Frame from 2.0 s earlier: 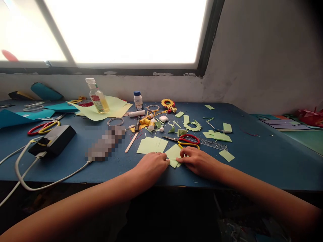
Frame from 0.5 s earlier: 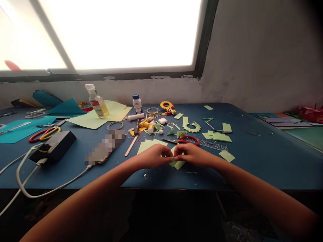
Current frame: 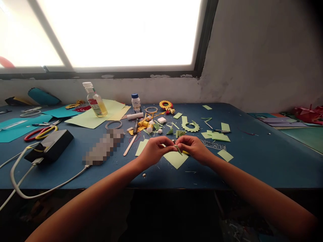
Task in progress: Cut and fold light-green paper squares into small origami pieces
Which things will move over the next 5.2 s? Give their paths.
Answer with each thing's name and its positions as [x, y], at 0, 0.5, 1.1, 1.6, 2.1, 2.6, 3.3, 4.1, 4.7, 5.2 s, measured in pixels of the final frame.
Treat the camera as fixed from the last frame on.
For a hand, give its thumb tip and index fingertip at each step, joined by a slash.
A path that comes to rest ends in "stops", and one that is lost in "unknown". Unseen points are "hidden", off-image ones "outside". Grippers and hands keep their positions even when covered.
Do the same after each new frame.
small folded light-green paper piece: [177, 148] [175, 142] [172, 146] [172, 151] [180, 121] hidden hidden hidden hidden hidden
light-green paper square: [176, 159] [176, 159] [176, 159] [176, 159] [176, 159] [176, 156] [174, 142] [177, 139] [177, 140] [175, 146]
left hand: [178, 149]/[176, 148] [176, 145]/[176, 142] [173, 148]/[172, 148] [174, 152]/[173, 154] [171, 144]/[171, 139] [174, 165]/[178, 150] [174, 138]/[175, 142] [180, 144]/[180, 144] [179, 142]/[181, 145] [182, 150]/[179, 153]
right hand: [175, 147]/[176, 147] [177, 143]/[176, 141] [173, 149]/[170, 146] [172, 155]/[171, 151] [182, 123]/[181, 123] [178, 147]/[174, 142] [182, 146]/[174, 135] [179, 139]/[179, 140] [180, 135]/[179, 137] [178, 139]/[176, 141]

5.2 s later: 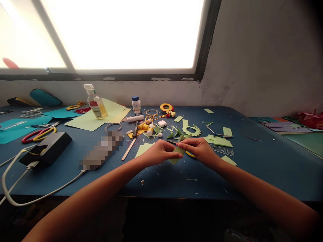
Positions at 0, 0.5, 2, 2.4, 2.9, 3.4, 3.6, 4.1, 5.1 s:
light-green paper square: [176, 155] [172, 159] [173, 164] [173, 163] [172, 150] [172, 147] [169, 147] [159, 136] [160, 135]
left hand: [183, 156]/[179, 159] [179, 158]/[175, 162] [173, 178]/[173, 165] [175, 176]/[169, 164] [176, 154]/[170, 157] [174, 143]/[173, 140] [171, 139]/[163, 134] [164, 140]/[165, 140] [166, 137]/[161, 131]
right hand: [179, 145]/[176, 146] [173, 153]/[172, 153] [186, 162]/[186, 165] [176, 164]/[174, 155] [178, 149]/[178, 148] [179, 148]/[180, 151] [175, 151]/[178, 156] [183, 149]/[187, 147] [178, 159]/[180, 146]

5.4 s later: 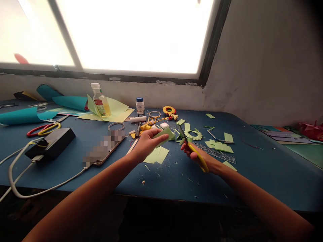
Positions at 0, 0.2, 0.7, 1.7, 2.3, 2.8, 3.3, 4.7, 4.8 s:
light-green paper square: [165, 136] [165, 137] [164, 136] [165, 137] [165, 137] [164, 137] [164, 137] [165, 142] [170, 147]
scissors with red and yellow handles: [191, 147] [192, 147] [186, 153] [185, 153] [185, 153] [185, 153] [185, 153] [184, 159] [184, 159]
left hand: [169, 136]/[168, 134] [170, 136]/[170, 139] [171, 136]/[170, 140] [172, 137]/[170, 142] [172, 137]/[170, 141] [171, 137]/[170, 141] [171, 137]/[170, 140] [171, 139]/[175, 144] [174, 142]/[175, 147]
right hand: [188, 153]/[182, 151] [191, 151]/[183, 153] [187, 157]/[182, 162] [181, 156]/[182, 164] [178, 154]/[183, 164] [178, 158]/[183, 164] [179, 160]/[186, 164] [180, 155]/[180, 153] [180, 154]/[178, 154]

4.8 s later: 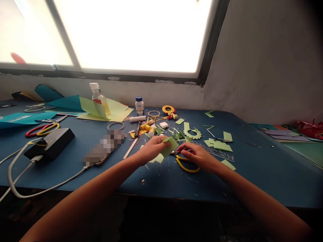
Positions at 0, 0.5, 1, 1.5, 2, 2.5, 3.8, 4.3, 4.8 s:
light-green paper square: [169, 146] [173, 151] [177, 170] [175, 172] [174, 174] [174, 175] [175, 178] [174, 178] [175, 175]
left hand: [173, 141]/[174, 146] [178, 145]/[177, 149] [175, 159]/[176, 157] [167, 164]/[171, 165] [166, 164]/[172, 170] [167, 165]/[171, 170] [169, 173]/[168, 174] [171, 173]/[168, 174] [172, 172]/[166, 166]
right hand: [179, 153]/[177, 153] [178, 151]/[181, 154] [180, 165]/[179, 165] [177, 165]/[173, 168] [178, 170]/[174, 174] [178, 170]/[174, 174] [178, 170]/[175, 173] [179, 172]/[177, 174] [184, 171]/[180, 171]

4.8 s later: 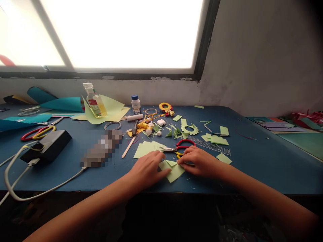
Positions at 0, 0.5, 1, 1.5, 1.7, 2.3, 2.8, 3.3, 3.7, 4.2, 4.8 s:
light-green paper square: [172, 170] [162, 172] stops
left hand: [169, 168]/[164, 162] [164, 160]/[163, 160] [163, 163]/[165, 165] [163, 167]/[164, 167] [162, 167]/[165, 167] [160, 169]/[164, 167] [160, 169]/[165, 166] [160, 170]/[164, 167] [161, 170]/[164, 168] [160, 170]/[165, 168] [160, 164]/[161, 162]
right hand: [181, 166]/[177, 167] [174, 167]/[170, 168] [171, 172]/[170, 168] [170, 173]/[169, 166] [170, 173]/[167, 162] [170, 174]/[167, 162] [170, 174]/[165, 163] [170, 174]/[165, 165] [170, 174]/[167, 162] [169, 174]/[166, 161] [165, 169]/[166, 164]

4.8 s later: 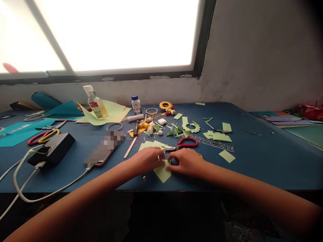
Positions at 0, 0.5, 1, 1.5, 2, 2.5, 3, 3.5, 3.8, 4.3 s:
light-green paper square: [163, 171] [163, 171] [166, 170] [166, 171] [165, 171] [165, 170] [168, 167] [165, 166] stops
left hand: [163, 163]/[163, 161] [161, 167]/[162, 168] [163, 168]/[165, 170] [161, 171]/[164, 169] [161, 173]/[165, 170] [156, 179]/[158, 179] [162, 177]/[162, 177] [162, 170]/[165, 171] [161, 169]/[165, 172] [156, 169]/[166, 173]
right hand: [167, 168]/[169, 163] [169, 172]/[167, 172] [172, 167]/[165, 167] [172, 169]/[164, 168] [171, 171]/[165, 169] [170, 172]/[166, 170] [172, 180]/[166, 170] [170, 167]/[172, 168] stops

